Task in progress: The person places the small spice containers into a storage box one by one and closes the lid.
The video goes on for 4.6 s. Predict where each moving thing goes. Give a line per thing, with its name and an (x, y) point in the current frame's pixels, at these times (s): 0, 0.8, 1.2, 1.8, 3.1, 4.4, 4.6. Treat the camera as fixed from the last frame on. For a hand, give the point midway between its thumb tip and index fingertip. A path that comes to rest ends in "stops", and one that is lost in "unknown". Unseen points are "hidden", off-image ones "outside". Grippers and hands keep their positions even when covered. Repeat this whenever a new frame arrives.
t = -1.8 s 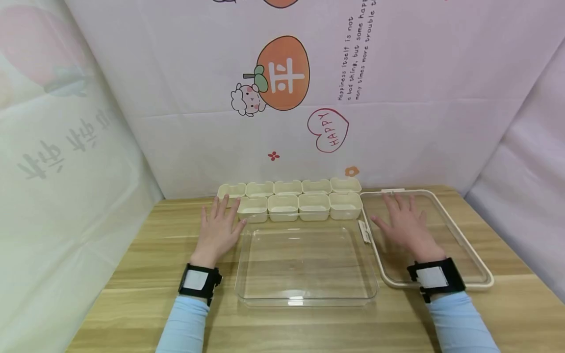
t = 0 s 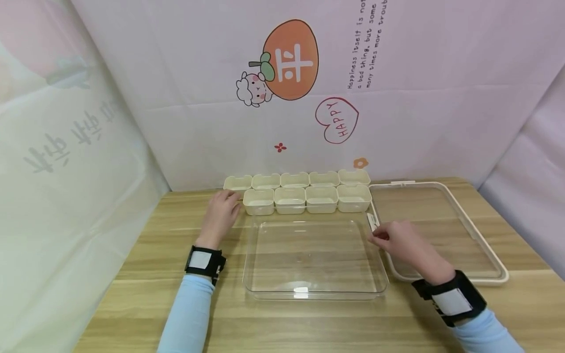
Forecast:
small cream spice container: (259, 201) (259, 201) (259, 202) (258, 202) (259, 200) (276, 217) (277, 219)
left hand: (247, 201) (259, 207) (260, 208) (257, 207) (259, 209) (275, 225) (275, 226)

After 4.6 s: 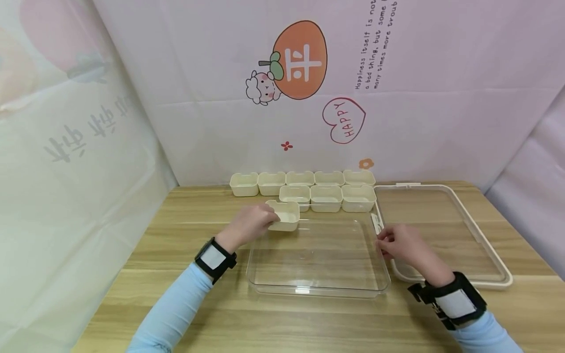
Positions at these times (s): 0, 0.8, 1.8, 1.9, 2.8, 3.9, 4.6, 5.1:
left hand: (280, 222) (275, 226) (271, 227) (270, 227) (274, 225) (292, 198) (288, 198) (285, 196)

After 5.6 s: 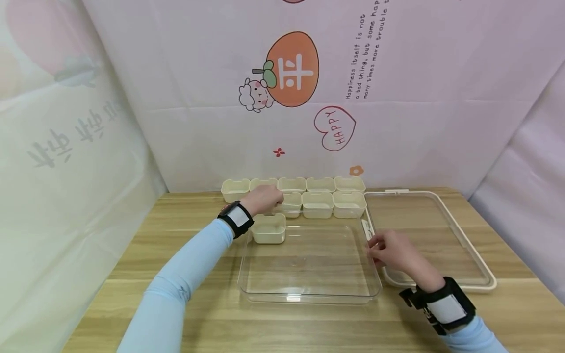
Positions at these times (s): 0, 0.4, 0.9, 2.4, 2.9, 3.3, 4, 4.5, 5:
small cream spice container: (288, 204) (288, 203) (288, 200) (299, 198) (304, 207) (307, 212) (312, 221) (311, 224) (311, 227)
left hand: (277, 200) (279, 202) (277, 201) (285, 204) (292, 211) (296, 217) (298, 226) stops

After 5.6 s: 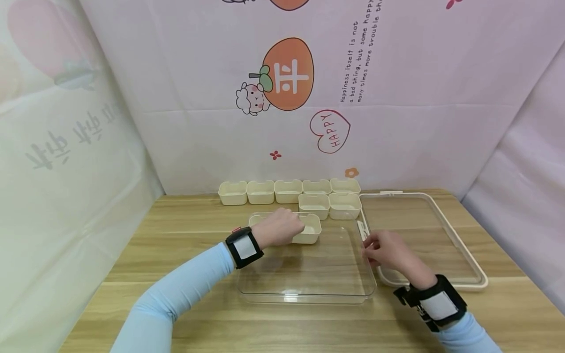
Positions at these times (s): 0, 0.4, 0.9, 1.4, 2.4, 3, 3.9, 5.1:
left hand: (296, 230) (297, 230) (295, 230) (295, 230) (295, 229) (294, 227) (301, 202) (309, 206)

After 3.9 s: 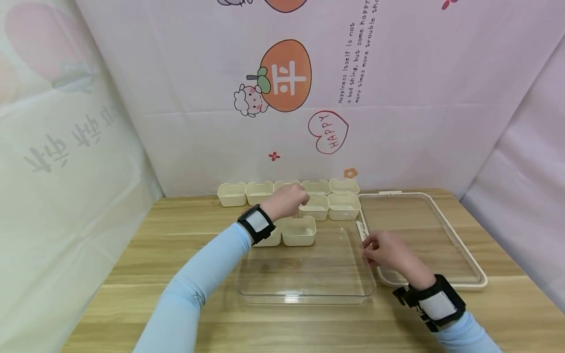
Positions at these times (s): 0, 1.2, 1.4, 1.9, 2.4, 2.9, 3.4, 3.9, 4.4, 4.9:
small cream spice container: (313, 207) (314, 206) (315, 206) (314, 206) (314, 206) (314, 207) (314, 204) (315, 199) (318, 197) (326, 199)
left hand: (300, 203) (307, 207) (309, 208) (306, 206) (305, 204) (305, 205) (305, 203) (306, 201) (309, 201) (315, 201)

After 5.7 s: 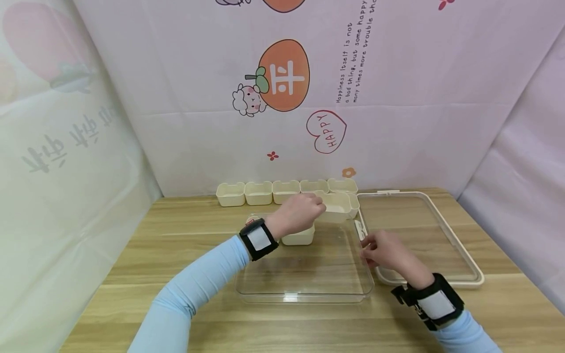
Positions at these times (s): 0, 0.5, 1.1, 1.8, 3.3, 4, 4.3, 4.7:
small cream spice container: (335, 208) (337, 214) (338, 220) (337, 224) (334, 229) stops
left hand: (321, 210) (326, 216) (328, 221) (327, 227) (323, 231) (322, 231) (322, 231) (326, 224)

